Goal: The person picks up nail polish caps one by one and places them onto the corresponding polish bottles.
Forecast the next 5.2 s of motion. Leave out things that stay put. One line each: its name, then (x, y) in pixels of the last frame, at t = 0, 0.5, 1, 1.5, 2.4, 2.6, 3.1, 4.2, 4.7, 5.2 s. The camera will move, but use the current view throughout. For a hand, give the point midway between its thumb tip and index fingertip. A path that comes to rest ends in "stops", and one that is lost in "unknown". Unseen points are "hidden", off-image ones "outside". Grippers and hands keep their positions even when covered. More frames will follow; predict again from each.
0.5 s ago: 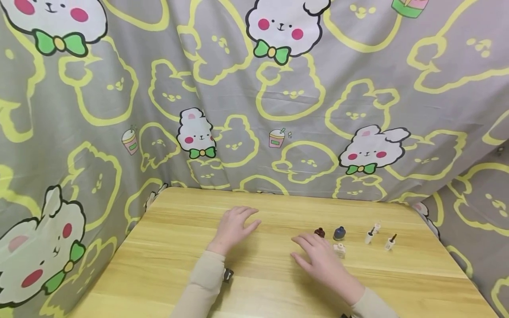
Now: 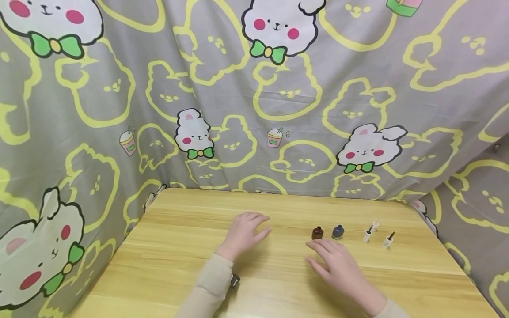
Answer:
left hand: (271, 226) (282, 233) (294, 242) (301, 247) (314, 231) (314, 226) (313, 222) (321, 229) (322, 233) (321, 235)
right hand: (309, 254) (326, 256) (343, 258) (363, 255) (394, 249) (402, 248) (405, 242) (393, 241) stops

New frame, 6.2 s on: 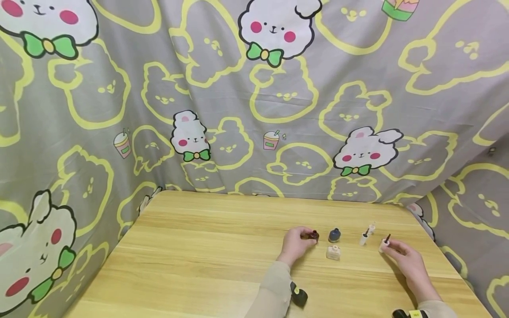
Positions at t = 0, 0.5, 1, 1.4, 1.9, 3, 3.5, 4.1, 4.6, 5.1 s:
dark red nail polish bottle: (313, 237) (313, 236) (309, 234) (305, 233) (300, 236) (285, 239) (282, 238) (277, 235) (273, 230) (272, 227)
white polish cap with red brush: (384, 244) (386, 244) (386, 244) (384, 246) (379, 249) (355, 256) (337, 257) (313, 253) (300, 239) (294, 228)
left hand: (317, 239) (316, 239) (313, 237) (309, 235) (303, 238) (289, 241) (285, 241) (281, 237) (276, 232) (275, 229)
right hand: (385, 246) (387, 246) (387, 245) (385, 249) (379, 253) (356, 260) (338, 261) (313, 257) (299, 243) (293, 230)

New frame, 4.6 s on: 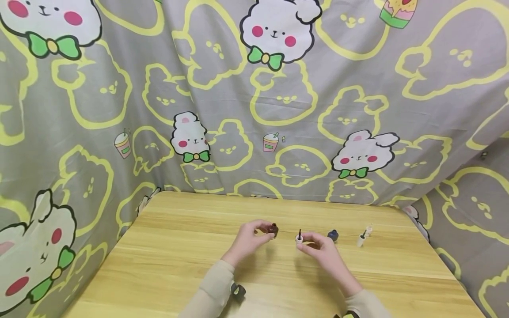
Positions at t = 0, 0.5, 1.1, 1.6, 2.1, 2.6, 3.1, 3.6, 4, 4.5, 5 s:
dark red nail polish bottle: (273, 231) (271, 227) (271, 226) (272, 227) (274, 229) (275, 232) (276, 233) (278, 235) (280, 237) stops
white polish cap with red brush: (299, 239) (294, 228) (294, 224) (296, 224) (302, 224) (301, 226) (300, 227) (297, 231) (294, 232) stops
left hand: (275, 232) (274, 230) (273, 228) (275, 230) (276, 231) (278, 234) (279, 235) (282, 238) (285, 240) stops
right hand: (298, 244) (293, 231) (293, 225) (296, 226) (299, 226) (298, 229) (297, 230) (294, 234) (291, 233) (291, 233) (292, 228)

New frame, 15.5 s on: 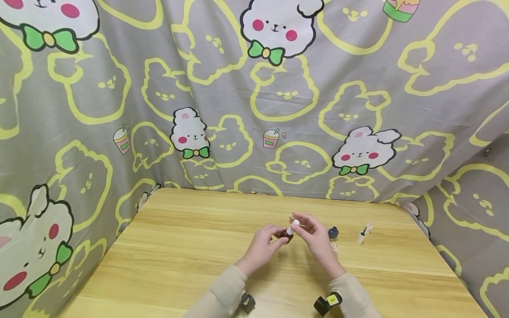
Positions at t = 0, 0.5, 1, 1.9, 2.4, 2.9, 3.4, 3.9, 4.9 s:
dark red nail polish bottle: (287, 235) (287, 234) (287, 236) (288, 237) (287, 237) (281, 230) (271, 222) (260, 215) (244, 215)
white polish cap with red brush: (293, 227) (292, 226) (293, 227) (295, 228) (295, 229) (287, 223) (277, 214) (265, 206) (247, 207)
left hand: (289, 237) (289, 235) (290, 237) (292, 241) (290, 239) (283, 232) (275, 224) (263, 216) (245, 215)
right hand: (294, 221) (293, 222) (294, 224) (297, 227) (296, 225) (296, 221) (297, 220) (293, 225) (310, 247)

